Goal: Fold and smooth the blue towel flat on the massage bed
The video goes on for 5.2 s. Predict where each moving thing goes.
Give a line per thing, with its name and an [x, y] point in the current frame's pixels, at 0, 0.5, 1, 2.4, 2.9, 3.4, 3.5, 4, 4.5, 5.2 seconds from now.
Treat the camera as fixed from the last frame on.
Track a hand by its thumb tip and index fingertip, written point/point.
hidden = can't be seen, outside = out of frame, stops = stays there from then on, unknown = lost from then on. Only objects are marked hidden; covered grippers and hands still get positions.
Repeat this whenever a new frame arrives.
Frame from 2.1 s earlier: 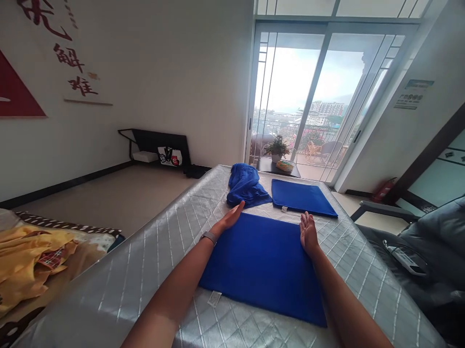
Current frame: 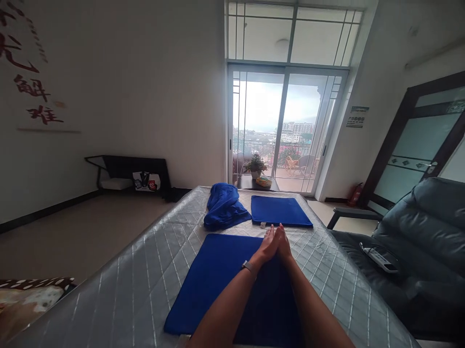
left hand: [279, 229]/[273, 225] [236, 233]/[230, 225] [229, 234]/[226, 228] unknown

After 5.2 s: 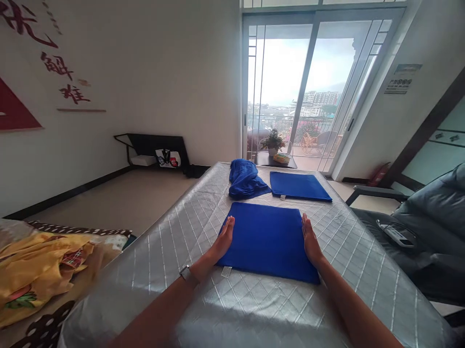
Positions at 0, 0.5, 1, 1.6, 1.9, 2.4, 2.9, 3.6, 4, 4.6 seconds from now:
left hand: [230, 219]/[233, 215] [239, 224]/[239, 216] [315, 236]/[310, 229] [234, 239]/[236, 230] [233, 246]/[232, 231] [324, 258]/[318, 242] [279, 254]/[280, 241] [230, 263]/[224, 238] [230, 264]/[225, 240] [302, 251]/[299, 231]
right hand: [308, 220]/[304, 211] [313, 233]/[307, 223] unknown

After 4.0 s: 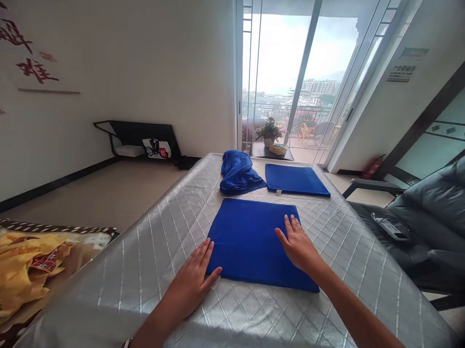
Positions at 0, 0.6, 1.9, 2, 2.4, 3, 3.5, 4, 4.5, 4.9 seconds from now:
left hand: [219, 271]/[214, 243] [301, 258]/[297, 233] [223, 222]/[218, 209] [224, 222]/[220, 209] [225, 224]/[222, 212] [289, 229]/[285, 214] [286, 220]/[276, 206] [238, 209]/[225, 199] unknown
right hand: [275, 231]/[285, 218] [283, 238]/[285, 223] [285, 224]/[293, 214] [284, 220]/[291, 211] [282, 219]/[289, 209] [282, 219]/[290, 210] [282, 218]/[290, 209] [282, 218]/[290, 209] [286, 215]/[292, 206] [286, 214]/[292, 206]

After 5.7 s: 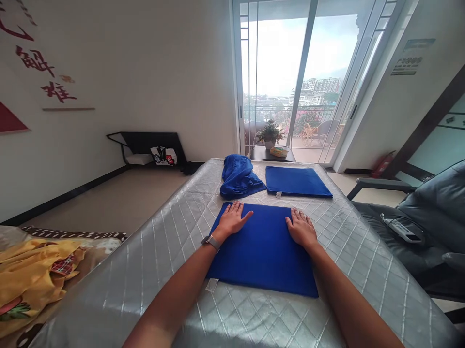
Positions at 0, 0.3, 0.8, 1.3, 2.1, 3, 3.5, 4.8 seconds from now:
left hand: [252, 213]/[243, 204] [240, 211]/[230, 203] [239, 211]/[230, 202] [304, 232]/[295, 218] [231, 223]/[223, 212] [309, 246]/[301, 226] [239, 236]/[232, 221] [287, 263]/[283, 238]
right hand: [288, 218]/[292, 209] [288, 218]/[293, 209] [288, 224]/[292, 213] [291, 230]/[292, 217] [290, 226]/[293, 215] [296, 245]/[293, 229] [292, 240]/[295, 226] [293, 266]/[296, 247]

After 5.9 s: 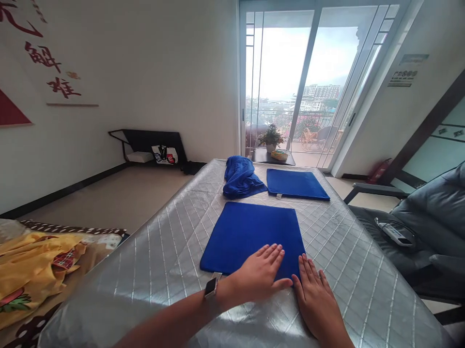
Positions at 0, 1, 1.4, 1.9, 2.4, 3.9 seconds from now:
left hand: [289, 282]/[288, 251] [232, 272]/[231, 245] [233, 271]/[230, 244] [236, 269]/[232, 244] [302, 246]/[297, 227] [234, 233]/[228, 219]
right hand: [294, 279]/[298, 259] [295, 279]/[299, 259] [297, 262]/[297, 245] [287, 240]/[292, 227] [291, 243]/[289, 229] [287, 226]/[292, 216]

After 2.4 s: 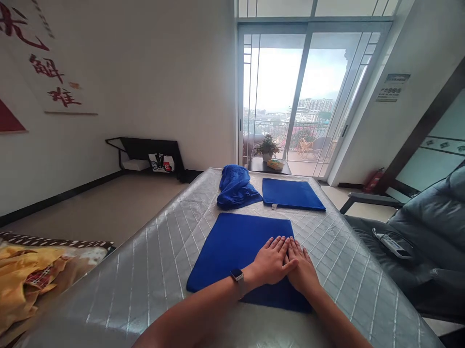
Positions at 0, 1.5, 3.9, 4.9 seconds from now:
left hand: [297, 261]/[292, 240] [226, 247]/[220, 231] [231, 227]/[223, 217] [296, 232]/[290, 222]
right hand: [286, 257]/[284, 242] [282, 238]/[287, 227] unknown

